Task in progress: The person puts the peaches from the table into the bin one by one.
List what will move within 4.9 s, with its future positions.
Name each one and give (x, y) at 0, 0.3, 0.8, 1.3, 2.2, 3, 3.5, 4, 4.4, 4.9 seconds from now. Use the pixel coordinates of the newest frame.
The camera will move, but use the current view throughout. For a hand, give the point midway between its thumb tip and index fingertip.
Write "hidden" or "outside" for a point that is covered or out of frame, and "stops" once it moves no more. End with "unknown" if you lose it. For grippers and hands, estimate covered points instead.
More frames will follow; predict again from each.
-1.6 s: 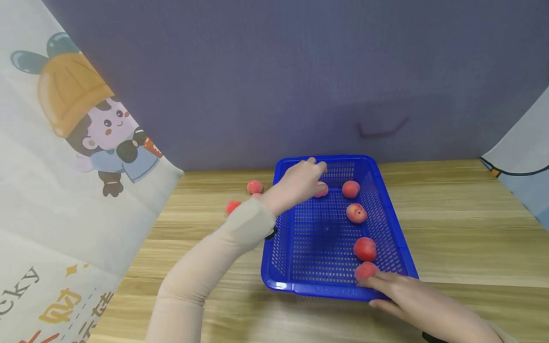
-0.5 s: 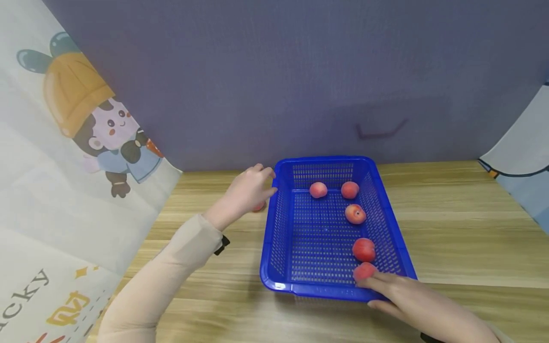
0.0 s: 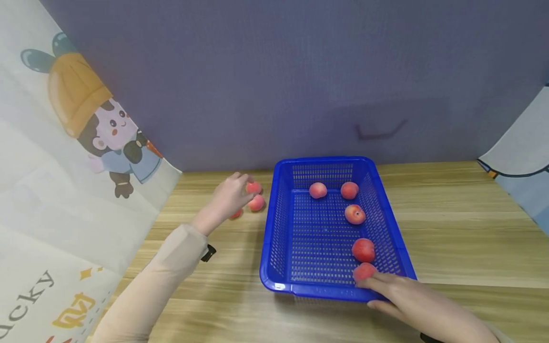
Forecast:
red peach: (235, 212) (235, 212) (235, 212) (233, 209) (234, 208) (234, 207) (238, 199) (246, 190) (257, 180) (278, 175)
left hand: (255, 188) (249, 192) (241, 200) (239, 206) (238, 208) (239, 207) (242, 199) (252, 191) (263, 181) (284, 175)

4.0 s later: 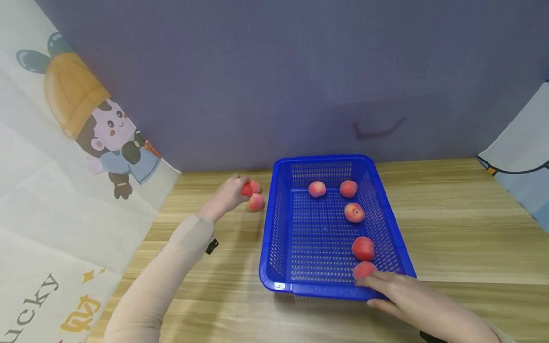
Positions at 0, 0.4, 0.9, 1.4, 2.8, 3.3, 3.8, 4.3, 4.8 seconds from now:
red peach: (245, 190) (256, 179) (277, 174) (299, 177) (322, 195) (323, 201) (323, 204) stops
left hand: (251, 191) (262, 180) (283, 174) (303, 178) (327, 197) (327, 202) (329, 202) (330, 203) (329, 207)

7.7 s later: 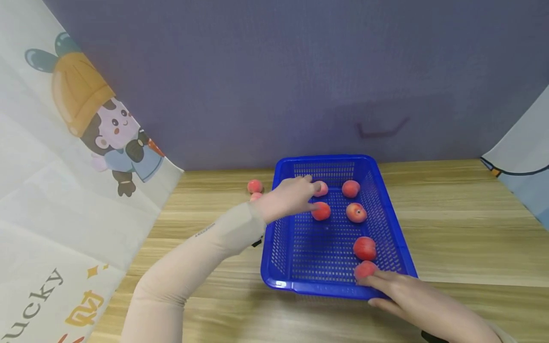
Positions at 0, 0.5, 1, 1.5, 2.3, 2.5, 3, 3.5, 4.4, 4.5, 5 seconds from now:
left hand: (323, 200) (288, 194) (266, 194) stops

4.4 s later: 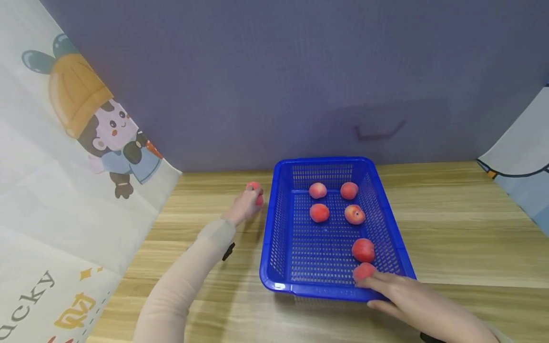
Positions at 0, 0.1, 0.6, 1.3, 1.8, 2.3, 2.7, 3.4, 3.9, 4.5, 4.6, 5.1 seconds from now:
pink peach: (258, 201) (258, 200) (258, 194) (268, 185) (283, 186) (301, 191) (316, 198) (331, 213) (337, 224) (336, 233) (336, 233) hidden
left hand: (263, 200) (263, 200) (262, 199) (273, 185) (288, 186) (308, 191) (324, 201) (336, 217) (342, 228) (340, 237) stops

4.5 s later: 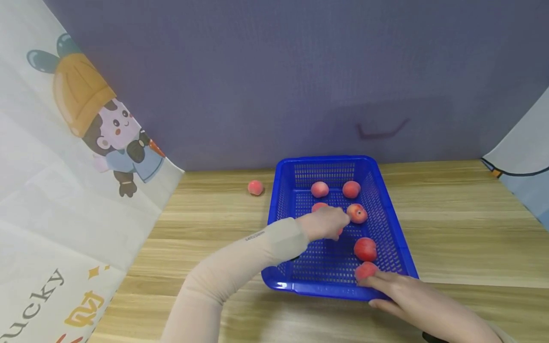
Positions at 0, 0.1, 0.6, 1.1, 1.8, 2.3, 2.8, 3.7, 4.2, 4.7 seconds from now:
pink peach: (338, 232) (338, 232) hidden hidden hidden hidden hidden (323, 240) stops
left hand: (341, 236) (341, 236) (340, 240) (337, 242) (336, 244) (337, 245) (339, 248) (341, 224) (325, 201) (298, 179)

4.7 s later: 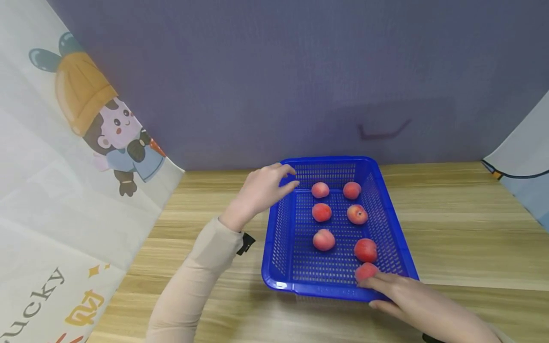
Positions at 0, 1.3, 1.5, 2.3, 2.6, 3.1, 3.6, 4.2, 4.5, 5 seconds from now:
left hand: (299, 179) (263, 180) (263, 182) (264, 184) (265, 186) (264, 188) (261, 189) (265, 191) stops

